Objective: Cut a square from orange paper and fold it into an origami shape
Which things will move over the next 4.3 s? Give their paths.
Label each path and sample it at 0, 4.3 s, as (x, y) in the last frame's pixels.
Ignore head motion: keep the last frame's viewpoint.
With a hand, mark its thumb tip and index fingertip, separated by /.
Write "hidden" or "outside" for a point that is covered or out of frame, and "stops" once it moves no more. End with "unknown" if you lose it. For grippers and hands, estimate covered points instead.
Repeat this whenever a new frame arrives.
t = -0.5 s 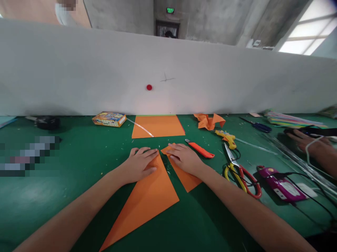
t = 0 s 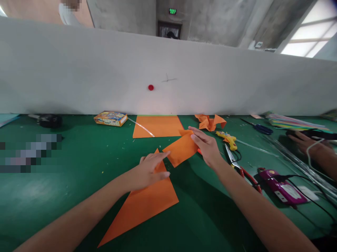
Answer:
orange paper strip: (182, 148) (86, 176)
left hand: (168, 173)/(169, 153) (121, 145)/(120, 139)
right hand: (191, 135)/(187, 131) (163, 173)/(157, 163)

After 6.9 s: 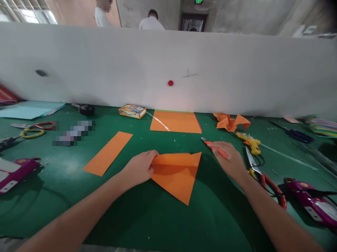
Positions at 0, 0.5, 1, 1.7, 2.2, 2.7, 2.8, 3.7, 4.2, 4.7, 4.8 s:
orange paper square with diagonal folds: (176, 172) (175, 172) (176, 172) (174, 171) (173, 171) (170, 173) (170, 173) (169, 173) (169, 172) (174, 177) (174, 178)
left hand: (148, 167)/(158, 159) (153, 165)/(159, 153) (157, 164)/(159, 147) (152, 156)/(147, 133) (153, 157)/(151, 136) (154, 156)/(152, 140) (155, 157)/(153, 141) (161, 160)/(147, 133) (167, 169)/(145, 136) (174, 191)/(179, 158) (174, 194)/(180, 160)
right hand: (214, 149)/(207, 147) (203, 159)/(197, 151) (200, 161)/(194, 159) (198, 162)/(195, 159) (197, 161)/(193, 150) (195, 170)/(179, 168) (193, 169)/(179, 167) (189, 173)/(180, 166) stops

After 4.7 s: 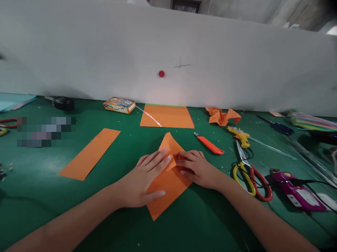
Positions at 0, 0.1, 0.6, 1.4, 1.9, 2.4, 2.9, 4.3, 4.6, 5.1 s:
orange paper square with diagonal folds: (166, 177) (166, 178) (169, 177) (170, 178) (174, 175) (177, 173) (180, 172) stops
left hand: (166, 193)/(171, 157) (166, 195)/(172, 159) (168, 190)/(171, 157) (163, 187)/(178, 169) (161, 191)/(176, 173) (165, 207)/(179, 177) (166, 209)/(181, 183) (168, 213)/(181, 188) (168, 213)/(181, 188) (169, 214)/(180, 182)
right hand: (182, 171)/(173, 164) (182, 171)/(174, 165) (184, 169)/(176, 147) (184, 165)/(173, 166) (191, 169)/(179, 171) (197, 172)/(185, 175) (204, 173)/(192, 175) (199, 168)/(192, 167) stops

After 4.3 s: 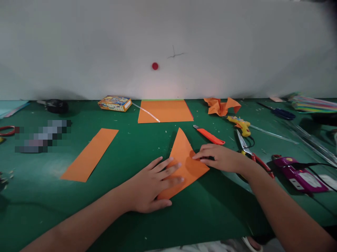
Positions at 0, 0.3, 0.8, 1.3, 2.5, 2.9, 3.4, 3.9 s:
left hand: (172, 206)/(183, 181) (172, 206)/(183, 181) (173, 207)/(182, 176) (170, 197)/(185, 176) (170, 199)/(181, 178) stops
right hand: (200, 160)/(193, 159) (201, 161)/(193, 160) (201, 161)/(193, 159) (201, 162)/(193, 160) (202, 162)/(194, 159) (202, 162)/(194, 159) (200, 160)/(194, 160) (194, 162)/(186, 163)

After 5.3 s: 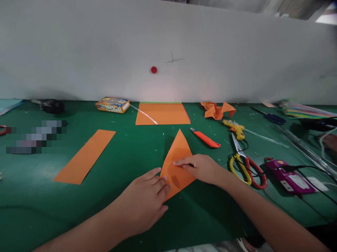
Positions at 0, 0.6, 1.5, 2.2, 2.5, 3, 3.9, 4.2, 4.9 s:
orange paper square with diagonal folds: (176, 170) (174, 170) (173, 174) (172, 174) (172, 175) (173, 176) (173, 175) (172, 175) (170, 177)
left hand: (171, 206)/(172, 188) (159, 184)/(160, 183) (134, 197)/(156, 216) (127, 207)/(151, 232) (131, 207)/(150, 233) (159, 185)/(168, 184) (149, 182)/(165, 183) (151, 180)/(163, 180) (167, 172)/(169, 145)
right hand: (184, 165)/(174, 164) (183, 165)/(174, 165) (185, 168)/(173, 167) (185, 168)/(173, 167) (184, 168)/(172, 167) (184, 169)/(172, 167) (180, 178)/(168, 174) (175, 181)/(166, 181) (175, 180)/(168, 177)

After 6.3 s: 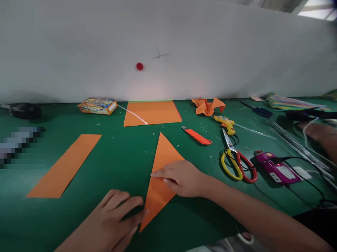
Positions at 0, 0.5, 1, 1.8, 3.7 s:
orange paper square with diagonal folds: (163, 178) (166, 176) (162, 168) (159, 163) (145, 144)
right hand: (165, 179)/(152, 175) (172, 152)/(156, 154) (170, 134)/(160, 132) (180, 140)/(172, 127) (174, 136)/(177, 116)

